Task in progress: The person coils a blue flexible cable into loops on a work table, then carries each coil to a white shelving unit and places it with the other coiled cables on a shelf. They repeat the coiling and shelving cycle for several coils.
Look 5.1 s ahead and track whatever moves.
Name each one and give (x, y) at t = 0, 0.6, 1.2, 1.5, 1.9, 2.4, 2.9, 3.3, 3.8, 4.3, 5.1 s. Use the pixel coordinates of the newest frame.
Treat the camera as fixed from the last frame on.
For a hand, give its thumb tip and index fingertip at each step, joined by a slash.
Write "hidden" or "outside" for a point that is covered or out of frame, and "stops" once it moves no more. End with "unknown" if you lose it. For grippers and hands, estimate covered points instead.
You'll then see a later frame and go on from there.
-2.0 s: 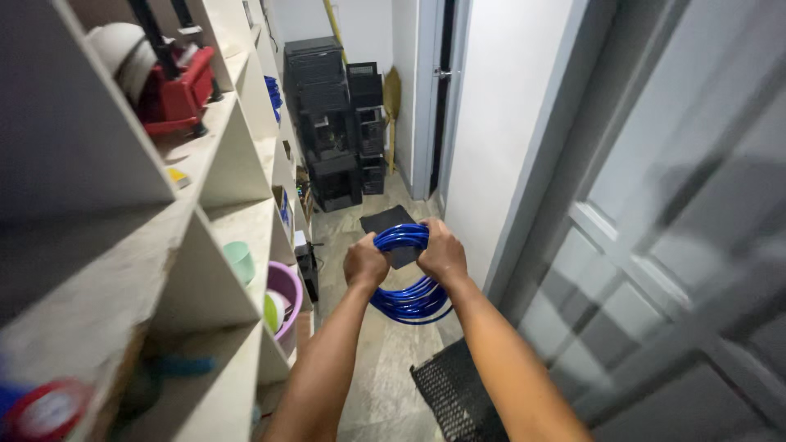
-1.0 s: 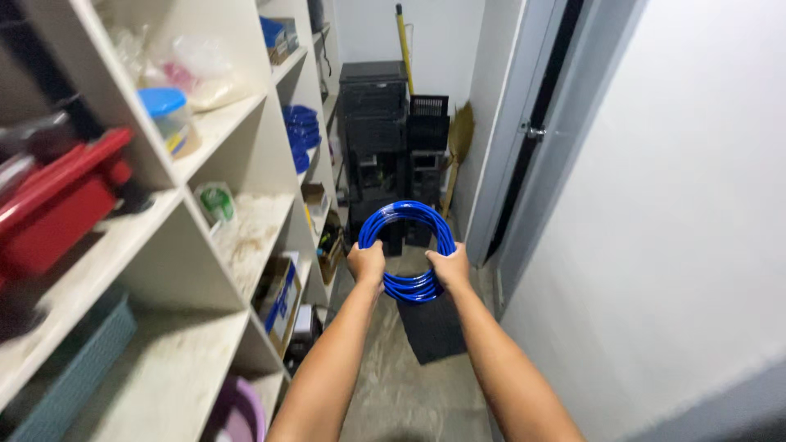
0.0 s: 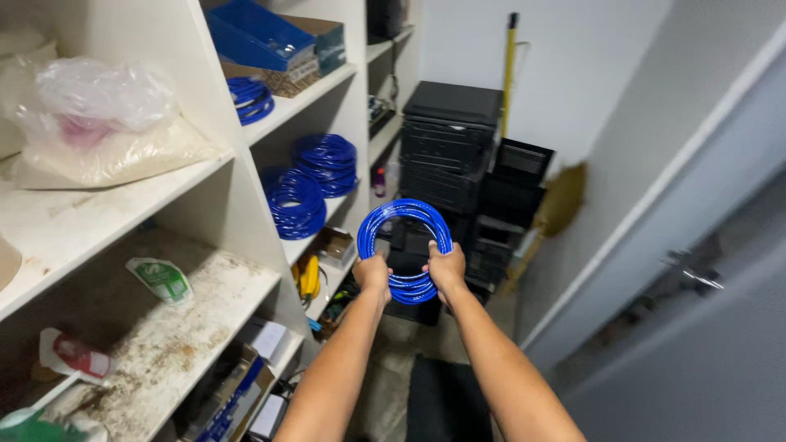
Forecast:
blue cable coil: (404, 249) (335, 200) (281, 230) (272, 237) (273, 242) (273, 243) (274, 234) (271, 235) (267, 222) stops
left hand: (381, 249)/(380, 252) (315, 203)/(299, 209) (255, 230)/(251, 245) (243, 222)/(234, 241) (235, 229)/(217, 230) (243, 223)/(223, 226) (281, 218)/(249, 214) (275, 221)/(242, 215) (274, 218)/(247, 214) (276, 238)/(249, 229) (283, 256)/(278, 255)
right hand: (431, 240)/(435, 248) (359, 193)/(361, 198) (278, 203)/(285, 195) (261, 216)/(260, 208) (261, 226)/(256, 209) (258, 225)/(252, 209) (284, 196)/(281, 184) (283, 201)/(276, 185) (276, 194)/(275, 184) (263, 217)/(252, 197) (279, 238)/(266, 226)

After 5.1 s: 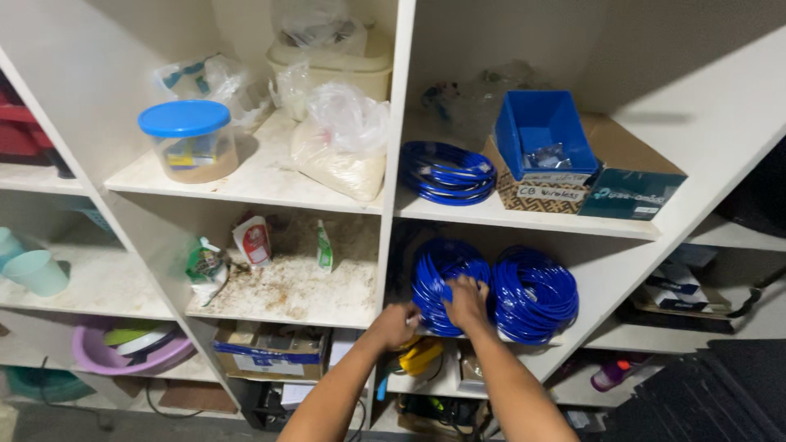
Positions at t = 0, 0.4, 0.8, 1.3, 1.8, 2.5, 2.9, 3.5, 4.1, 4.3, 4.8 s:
blue cable coil: (447, 276) (456, 262) (457, 269) (451, 268) (446, 263) (444, 278) (443, 284) (441, 284) (444, 282) (445, 281) (457, 274)
left hand: (419, 317)/(420, 312) (396, 253)/(403, 273) (485, 277)/(479, 253) (432, 264)/(416, 269) (417, 260)/(410, 261) (431, 268)/(407, 264) (448, 284)/(430, 256) (453, 281)/(440, 253) (472, 307)/(471, 278) (474, 307)/(470, 276) (429, 325)/(427, 301)
right hand: (444, 301)/(446, 282) (472, 253)/(471, 247) (498, 249)/(472, 250) (472, 258)/(479, 273) (458, 262)/(464, 263) (461, 268)/(483, 259) (454, 274)/(471, 254) (463, 261)/(470, 250) (478, 274)/(487, 263) (482, 271)/(490, 260) (429, 296)/(424, 277)

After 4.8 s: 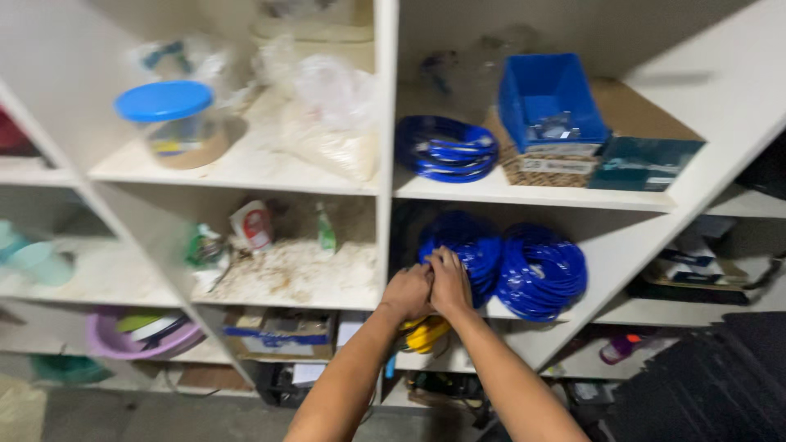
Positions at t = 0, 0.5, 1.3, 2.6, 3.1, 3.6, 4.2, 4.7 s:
left hand: (434, 305)/(431, 280) (335, 333)/(341, 318) outside outside outside outside outside outside
right hand: (434, 276)/(428, 257) (338, 316)/(324, 292) outside outside outside outside outside outside

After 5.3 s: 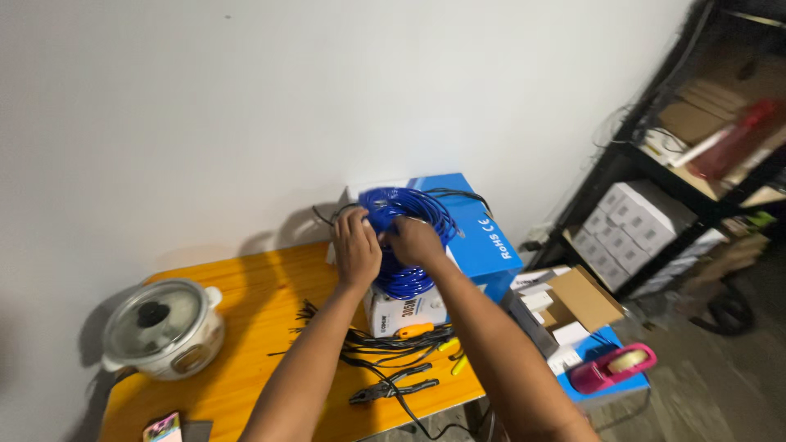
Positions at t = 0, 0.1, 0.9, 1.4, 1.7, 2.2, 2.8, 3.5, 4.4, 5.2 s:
blue cable coil: (408, 219) (405, 199) (475, 247) (472, 250) (476, 248) (476, 248) (476, 248) hidden hidden hidden
blue cable coil: hidden hidden (394, 240) (395, 239) (391, 239) (403, 218) (432, 190) (483, 220) (479, 241) (471, 236)
left hand: (368, 223)/(366, 210) (377, 218)/(371, 205) (425, 279)/(417, 247) (425, 278)/(417, 254) (429, 276)/(416, 250) (390, 223)/(376, 208) (403, 188)/(395, 197) (441, 213)/(426, 221) (429, 285)/(411, 243) (430, 284)/(412, 246)
right hand: (380, 236)/(393, 232) (400, 213)/(416, 209) (443, 274)/(447, 247) (433, 266)/(440, 248) (441, 226)/(438, 238) (423, 216)/(428, 210) (457, 195)/(474, 195) (505, 214)/(500, 221) (449, 246)/(463, 232) (436, 260)/(444, 235)

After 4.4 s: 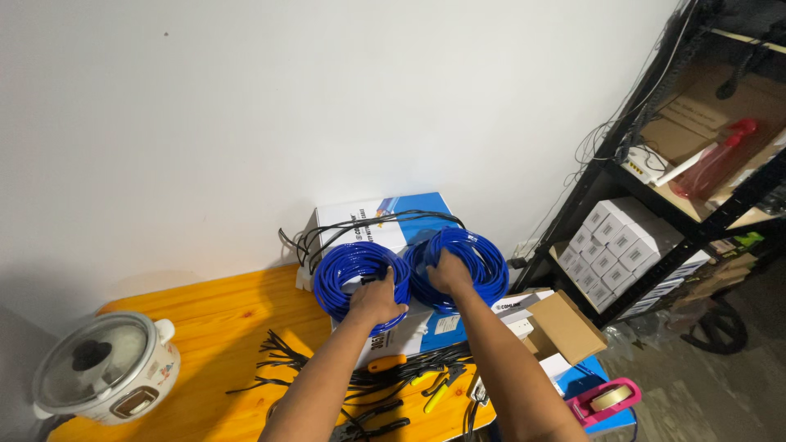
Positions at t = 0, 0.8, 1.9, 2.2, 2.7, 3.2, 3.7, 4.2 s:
blue cable coil: (361, 282) (362, 283) (369, 238) (402, 224) (453, 240) (447, 264) stops
left hand: (405, 310)/(388, 265) (406, 310)/(388, 268) (346, 226)/(326, 224) (374, 221)/(352, 201) (427, 231)/(418, 226) (438, 265)/(426, 232) (433, 276)/(425, 242) (390, 253)/(379, 227)
right hand: (428, 267)/(443, 252) (415, 282)/(424, 255) (399, 244)/(429, 229) (433, 217)/(446, 211) (482, 227)/(505, 222) (452, 251)/(473, 232) (458, 277)/(474, 241) (461, 260)/(477, 240)

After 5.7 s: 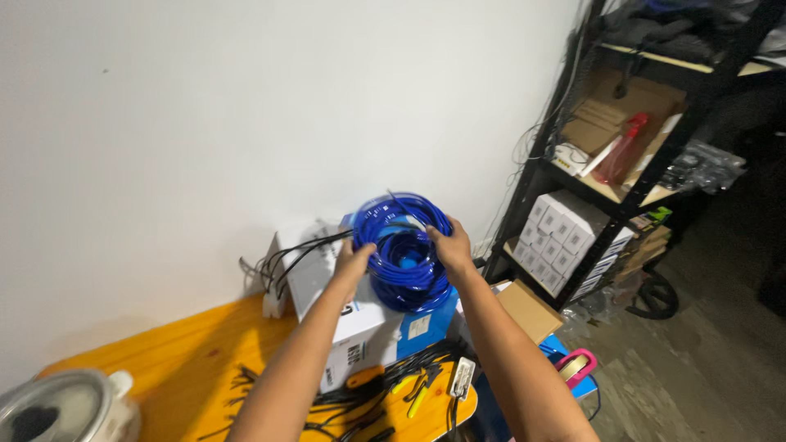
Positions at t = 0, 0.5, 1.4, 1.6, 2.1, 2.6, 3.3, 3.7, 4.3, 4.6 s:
blue cable coil: (402, 237) (415, 255) (412, 263) (413, 262) (408, 259) (420, 227) (534, 295) (563, 333) (583, 324) (576, 337)
left hand: (375, 240)/(371, 238) (394, 244)/(362, 226) (390, 262)/(364, 243) (388, 262)/(360, 242) (379, 252)/(349, 242) (392, 227)/(361, 221) (516, 265)/(513, 267) (557, 295)/(550, 298) (536, 257)/(530, 261) (548, 296)/(521, 258)
right hand: (428, 225)/(440, 214) (440, 238)/(461, 229) (432, 269)/(446, 238) (426, 264)/(452, 243) (420, 253)/(444, 245) (434, 233)/(445, 215) (551, 281)/(567, 277) (584, 320)/(589, 335) (593, 342)/(605, 317) (623, 353)/(624, 335)

